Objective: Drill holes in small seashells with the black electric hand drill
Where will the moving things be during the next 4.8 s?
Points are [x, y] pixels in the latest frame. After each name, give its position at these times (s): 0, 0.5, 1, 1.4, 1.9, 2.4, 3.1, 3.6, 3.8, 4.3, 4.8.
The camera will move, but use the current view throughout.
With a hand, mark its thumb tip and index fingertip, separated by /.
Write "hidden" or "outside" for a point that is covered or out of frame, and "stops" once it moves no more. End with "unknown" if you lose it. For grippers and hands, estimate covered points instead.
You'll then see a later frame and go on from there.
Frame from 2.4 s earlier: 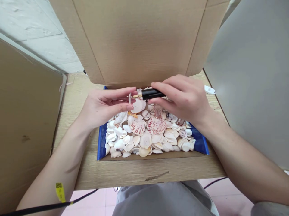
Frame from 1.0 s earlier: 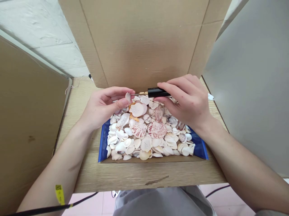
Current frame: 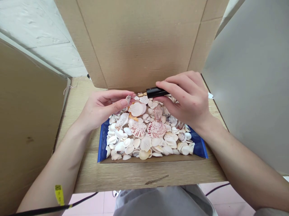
black electric hand drill: [158, 92] [157, 92] [157, 94] [157, 93] [157, 93] [157, 92] [157, 93] [157, 94] [157, 99] stops
small round grey-white seashell: [128, 99] [128, 98] [128, 100] [128, 100] [127, 100] [127, 101] [127, 101] [129, 102] stops
left hand: [131, 102]/[134, 95] [130, 100]/[132, 93] [128, 100]/[132, 94] [128, 99]/[132, 94] [127, 98]/[133, 93] [126, 97]/[134, 93] [127, 98]/[134, 95] [131, 104]/[133, 95] [131, 106]/[132, 96] [134, 108]/[134, 101] [133, 107]/[133, 98]
right hand: [157, 96]/[157, 86] [157, 97]/[158, 86] [154, 98]/[153, 87] [155, 97]/[155, 87] [156, 97]/[156, 86] [156, 97]/[156, 85] [157, 97]/[155, 85] [154, 101]/[155, 88] [152, 104]/[155, 96] [157, 98]/[153, 90] [152, 106]/[155, 91]

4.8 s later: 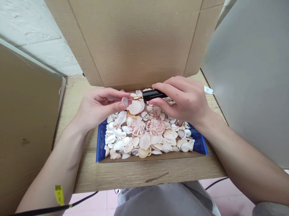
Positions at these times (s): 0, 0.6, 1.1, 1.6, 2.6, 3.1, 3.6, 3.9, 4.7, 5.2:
black electric hand drill: [154, 94] [154, 93] [155, 91] [150, 97] [150, 100] [152, 94] [155, 91] [154, 93] stops
small round grey-white seashell: [125, 102] [125, 104] [125, 101] [129, 103] [129, 100] [124, 94] [122, 92] [121, 92] [121, 93] [127, 102]
left hand: [130, 105]/[130, 96] [128, 101]/[132, 96] [130, 104]/[133, 95] [134, 108]/[136, 96] [134, 107]/[135, 95] [128, 94]/[129, 87] [124, 93]/[127, 84] [123, 92]/[125, 84] [123, 93]/[126, 85] [130, 103]/[133, 95]
right hand: [150, 103]/[153, 88] [154, 99]/[150, 87] [155, 95]/[151, 83] [149, 106]/[151, 90] [148, 107]/[150, 94] [149, 100]/[155, 91] [151, 97]/[158, 90] [151, 97]/[157, 92] [150, 100]/[156, 92] [154, 91]/[149, 84]

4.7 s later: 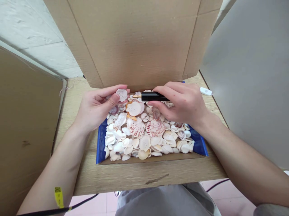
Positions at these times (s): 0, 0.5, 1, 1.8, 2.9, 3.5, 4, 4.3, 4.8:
black electric hand drill: [153, 97] [152, 95] [154, 99] [153, 97] [148, 102] [149, 96] [158, 84] [157, 85] [147, 86]
small round grey-white seashell: [121, 95] [127, 104] [124, 101] [126, 105] [128, 103] [122, 93] hidden hidden hidden
left hand: [123, 95]/[126, 87] [130, 105]/[133, 97] [126, 101]/[129, 94] [129, 105]/[133, 98] [132, 107]/[133, 98] [126, 94]/[126, 86] [121, 92]/[122, 86] [125, 95]/[128, 95] [132, 93]/[133, 95]
right hand: [150, 102]/[155, 94] [154, 93]/[149, 86] [151, 103]/[156, 96] [162, 96]/[152, 91] [146, 110]/[152, 98] [149, 104]/[151, 92] [157, 89]/[160, 85] [158, 89]/[160, 85] [148, 92]/[152, 85]

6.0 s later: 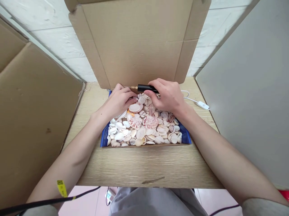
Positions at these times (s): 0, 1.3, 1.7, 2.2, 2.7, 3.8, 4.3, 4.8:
black electric hand drill: [146, 88] [154, 91] [155, 85] [155, 101] stops
tiny white seashell: hidden [131, 99] [128, 98] [132, 104] [130, 102] [134, 107] [132, 105] [133, 104]
left hand: [138, 99]/[138, 99] [133, 99]/[132, 97] [130, 100]/[129, 94] [134, 105]/[138, 100] [132, 101]/[137, 97] [136, 108]/[138, 104] [135, 106]/[137, 101] [137, 107]/[137, 101]
right hand: [146, 91]/[149, 88] [154, 94]/[156, 92] [155, 87]/[155, 85] [155, 104]/[155, 99] [154, 104]/[154, 96] [156, 102]/[155, 96] [154, 104]/[154, 96] [157, 102]/[156, 98]

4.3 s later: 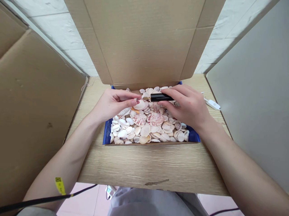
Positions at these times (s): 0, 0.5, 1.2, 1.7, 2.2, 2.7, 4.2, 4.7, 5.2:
right hand: [160, 101]/[160, 92] [164, 99]/[164, 94] [161, 102]/[160, 96] [161, 102]/[160, 95] [164, 100]/[161, 94] [160, 105]/[161, 101] [162, 103]/[161, 93] [163, 102]/[159, 93] [159, 106]/[160, 98]

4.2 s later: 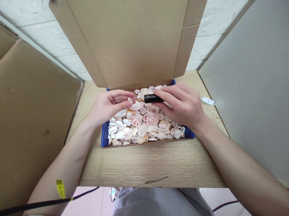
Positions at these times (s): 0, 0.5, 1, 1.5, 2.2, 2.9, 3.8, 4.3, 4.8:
left hand: [135, 103]/[136, 95] [135, 105]/[137, 99] [135, 106]/[137, 99] [136, 106]/[138, 99] [134, 101]/[136, 93] [134, 103]/[134, 101] [136, 104]/[136, 100] [137, 104]/[137, 100] [139, 105]/[139, 101]
right hand: [155, 103]/[153, 93] [156, 102]/[152, 93] [153, 106]/[154, 98] [152, 107]/[153, 101] [155, 103]/[154, 93] [155, 104]/[155, 95] [152, 107]/[153, 101] stops

